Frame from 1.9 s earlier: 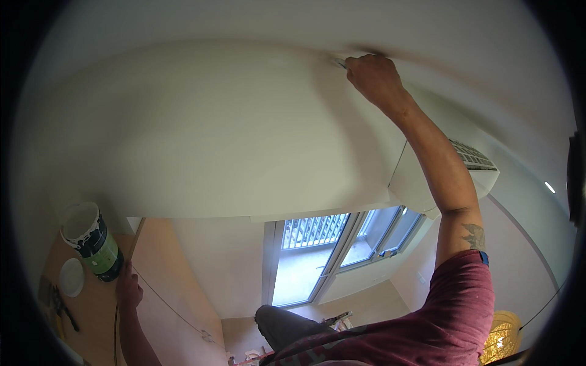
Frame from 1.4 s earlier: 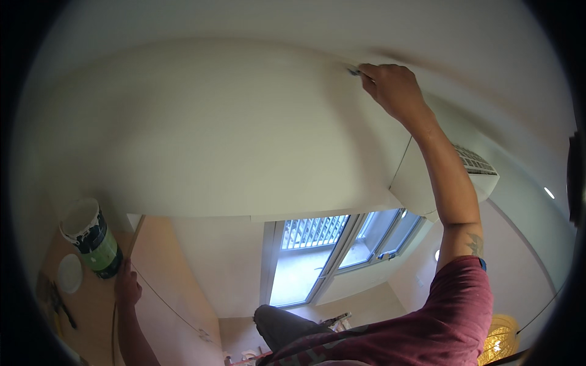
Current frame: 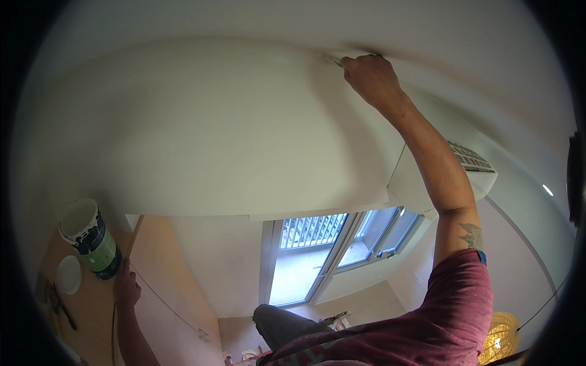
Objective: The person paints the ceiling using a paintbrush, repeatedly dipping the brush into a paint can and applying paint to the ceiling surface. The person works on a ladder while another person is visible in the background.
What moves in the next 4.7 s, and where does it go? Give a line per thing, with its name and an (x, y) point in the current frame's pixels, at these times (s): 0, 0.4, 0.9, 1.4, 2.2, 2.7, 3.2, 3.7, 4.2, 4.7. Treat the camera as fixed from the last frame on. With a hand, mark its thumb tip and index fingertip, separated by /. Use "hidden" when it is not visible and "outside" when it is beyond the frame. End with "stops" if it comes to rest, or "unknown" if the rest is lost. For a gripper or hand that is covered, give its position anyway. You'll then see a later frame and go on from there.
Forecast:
paintbrush with yellow handle: (338, 63) (342, 65) (347, 66) (354, 69) (362, 71) (368, 73) (372, 75) (380, 78) (387, 81) (364, 75)
right hand: (354, 71)/(354, 73) (358, 72)/(359, 75) (362, 73)/(364, 77) (369, 76)/(368, 78) (377, 78)/(376, 80) (381, 79)/(380, 81) (384, 80)/(384, 83) (390, 83)/(392, 86) (398, 86)/(398, 88) (373, 76)/(374, 76)

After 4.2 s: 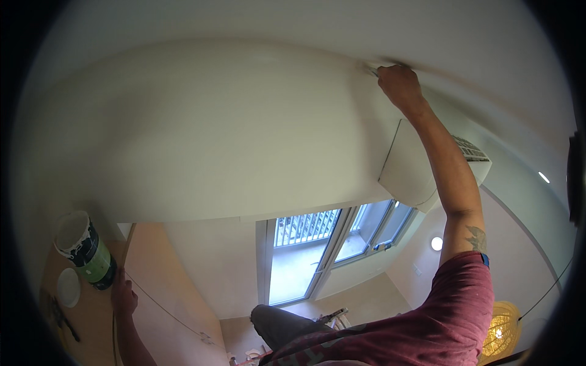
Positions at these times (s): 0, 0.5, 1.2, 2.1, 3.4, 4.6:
paintbrush with yellow handle: (375, 73) (349, 67) (326, 63) (285, 274) (285, 292) (257, 219)
left hand: (130, 291)/(127, 286) (130, 289)/(127, 282) (133, 290)/(129, 282) (143, 289)/(137, 276) outside (152, 296)/(150, 291)
right hand: (386, 78)/(386, 79) (358, 68)/(360, 68) (337, 64)/(342, 65) (298, 274)/(294, 272) (298, 292)/(294, 291) (282, 220)/(277, 214)

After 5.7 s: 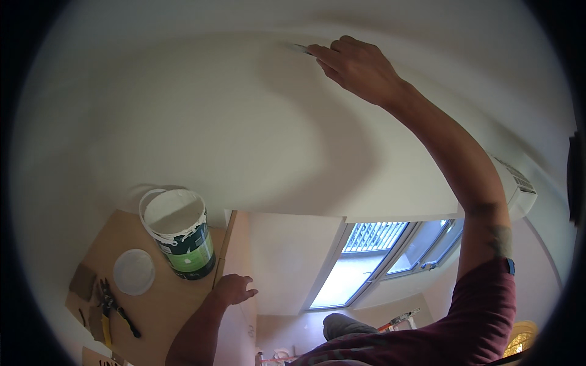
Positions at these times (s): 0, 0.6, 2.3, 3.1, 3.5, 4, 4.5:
paintbrush with yellow handle: (303, 48) (301, 41) (134, 258) (134, 276) (149, 265) (147, 255) (144, 262)
left hand: (257, 293)/(249, 281) (258, 292)/(250, 280) (264, 288)/(259, 287) (263, 289)/(257, 289) (272, 277)/(267, 274) (274, 274)/(270, 271) (269, 274)/(266, 270)
right hand: (327, 63)/(317, 51) (325, 50)/(318, 42) (136, 253)/(138, 250) (130, 269)/(135, 262) (143, 255)/(142, 249) (145, 247)/(144, 239) (161, 264)/(156, 261)

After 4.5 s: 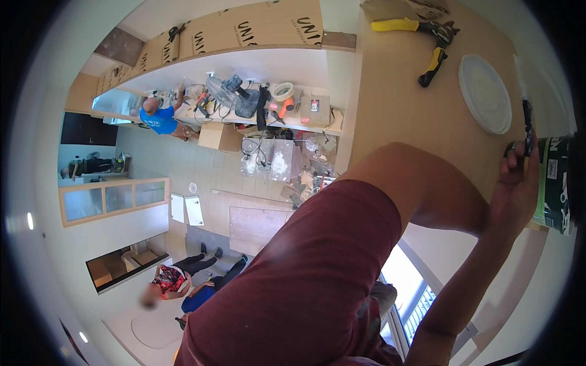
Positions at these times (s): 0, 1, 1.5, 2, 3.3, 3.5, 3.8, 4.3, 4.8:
left hand: (471, 252)/(474, 245) (490, 183)/(496, 184) (494, 188)/(510, 174) (491, 186)/(507, 175) (485, 200)/(502, 192) (487, 200)/(503, 194) (486, 196)/(501, 191) (484, 193)/(499, 188) (486, 199)/(502, 194)

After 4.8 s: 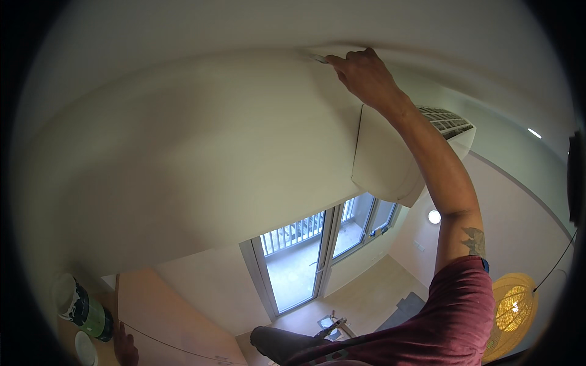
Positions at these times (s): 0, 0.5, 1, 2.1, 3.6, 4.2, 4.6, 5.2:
paintbrush with yellow handle: (321, 59) (325, 59) (333, 61) (350, 63) (367, 66) (381, 71) (297, 64) (341, 68)
right hand: (343, 69)/(333, 60) (346, 70)/(339, 62) (353, 71)/(345, 63) (367, 70)/(359, 64) (380, 72)/(375, 68) (390, 76)/(389, 76) (311, 63)/(308, 57) (355, 69)/(350, 64)

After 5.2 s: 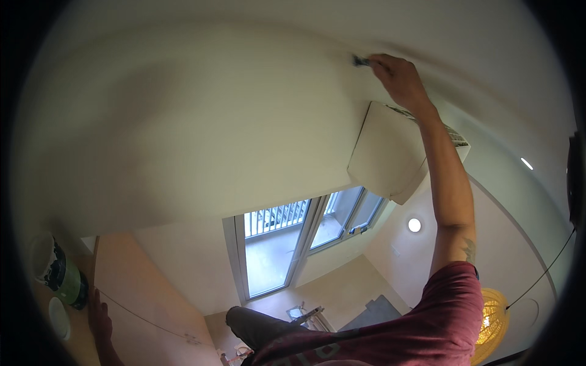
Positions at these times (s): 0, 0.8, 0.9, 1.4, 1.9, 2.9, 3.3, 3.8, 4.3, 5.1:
paintbrush with yellow handle: (359, 61) (305, 41) (313, 41) (332, 55) (299, 104) (59, 257) (71, 244) hidden (55, 305) (58, 310)
left hand: (99, 312)/(96, 294) (101, 309)/(98, 297) (100, 308)/(97, 293) (100, 311)/(102, 307) (101, 317)/(96, 304) (106, 301)/(103, 298) (107, 299)/(104, 295) (106, 302)/(101, 293) (107, 298)/(105, 293) (104, 311)/(96, 300)
right hand: (373, 65)/(368, 59) (329, 56)/(320, 42) (332, 55)/(323, 43) (348, 67)/(342, 58) (332, 116)/(322, 106) (68, 250)/(61, 247) (76, 240)/(75, 238) unknown

